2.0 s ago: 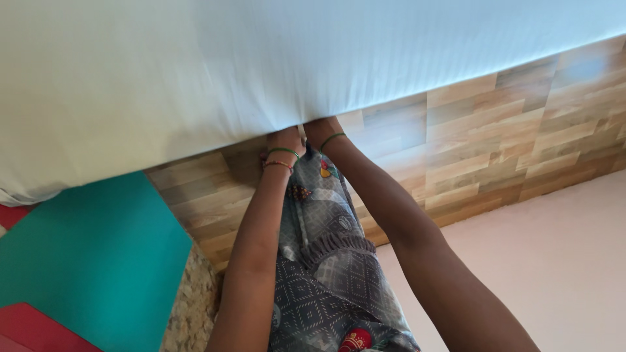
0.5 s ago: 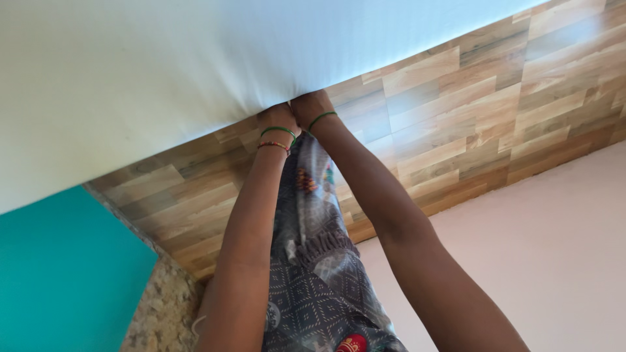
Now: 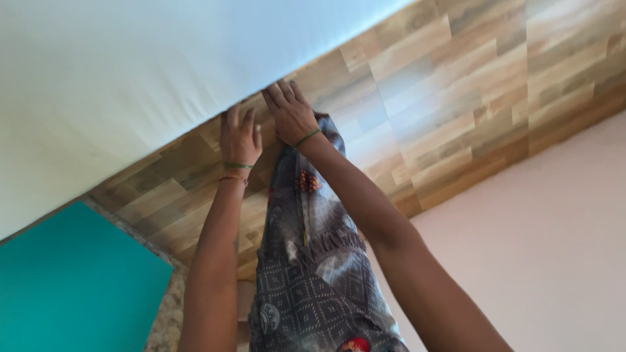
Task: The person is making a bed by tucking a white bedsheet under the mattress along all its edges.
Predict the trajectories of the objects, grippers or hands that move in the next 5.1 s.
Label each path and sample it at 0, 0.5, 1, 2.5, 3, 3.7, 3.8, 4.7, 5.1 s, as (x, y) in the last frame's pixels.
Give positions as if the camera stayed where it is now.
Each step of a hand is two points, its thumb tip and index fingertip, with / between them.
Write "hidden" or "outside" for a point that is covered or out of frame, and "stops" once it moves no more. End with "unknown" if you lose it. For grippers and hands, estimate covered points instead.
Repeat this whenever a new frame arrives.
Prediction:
white bedsheet: (161, 68) (193, 66) (227, 72) (273, 53) (269, 47) (333, 5) (335, 10) (386, 2) (401, 20)
left hand: (258, 126)/(250, 106) (338, 104)/(320, 76) (324, 114)/(306, 107) (371, 102)/(346, 86) (361, 110)/(342, 79) (444, 80)/(429, 47) (444, 86)/(426, 54) (458, 68)/(444, 39) (511, 52)/(494, 26)
right hand: (276, 119)/(266, 88) (339, 95)/(336, 70) (314, 98)/(317, 95) (374, 89)/(372, 81) (377, 94)/(370, 66) (442, 78)/(449, 45) (444, 74)/(446, 53) (464, 67)/(467, 28) (530, 39)/(526, 10)

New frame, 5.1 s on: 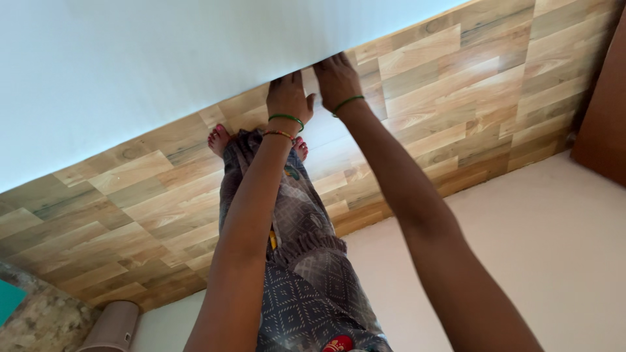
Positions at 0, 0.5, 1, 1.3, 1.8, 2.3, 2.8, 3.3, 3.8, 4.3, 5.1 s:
white bedsheet: (161, 54) (190, 27) (197, 5) (218, 7) outside outside (351, 2) (367, 16) (375, 11) outside outside
left hand: (312, 98)/(294, 70) (315, 101)/(295, 80) (302, 106)/(290, 72) (361, 85)/(356, 46) (378, 89)/(363, 79) (386, 88)/(372, 61) (432, 95)/(422, 64) (470, 61)/(455, 36) (463, 69)/(448, 58) (451, 77)/(451, 44) (489, 69)/(475, 40)
right hand: (325, 88)/(318, 58) (308, 81)/(317, 81) (319, 79)/(323, 53) (385, 59)/(382, 26) (372, 84)/(375, 69) (391, 65)/(391, 54) (457, 71)/(462, 34) (463, 60)/(471, 37) (466, 56)/(465, 45) (459, 72)/(465, 34) (492, 57)/(493, 49)

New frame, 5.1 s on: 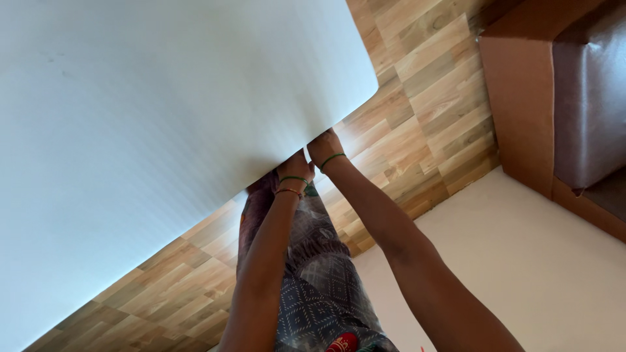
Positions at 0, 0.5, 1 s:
white bedsheet: (166, 117) (181, 116) (223, 106)
left hand: (314, 164)/(297, 141) (313, 155)/(301, 139) (369, 127)/(352, 102)
right hand: (315, 153)/(317, 144) (313, 149)/(313, 131) (379, 122)/(367, 97)

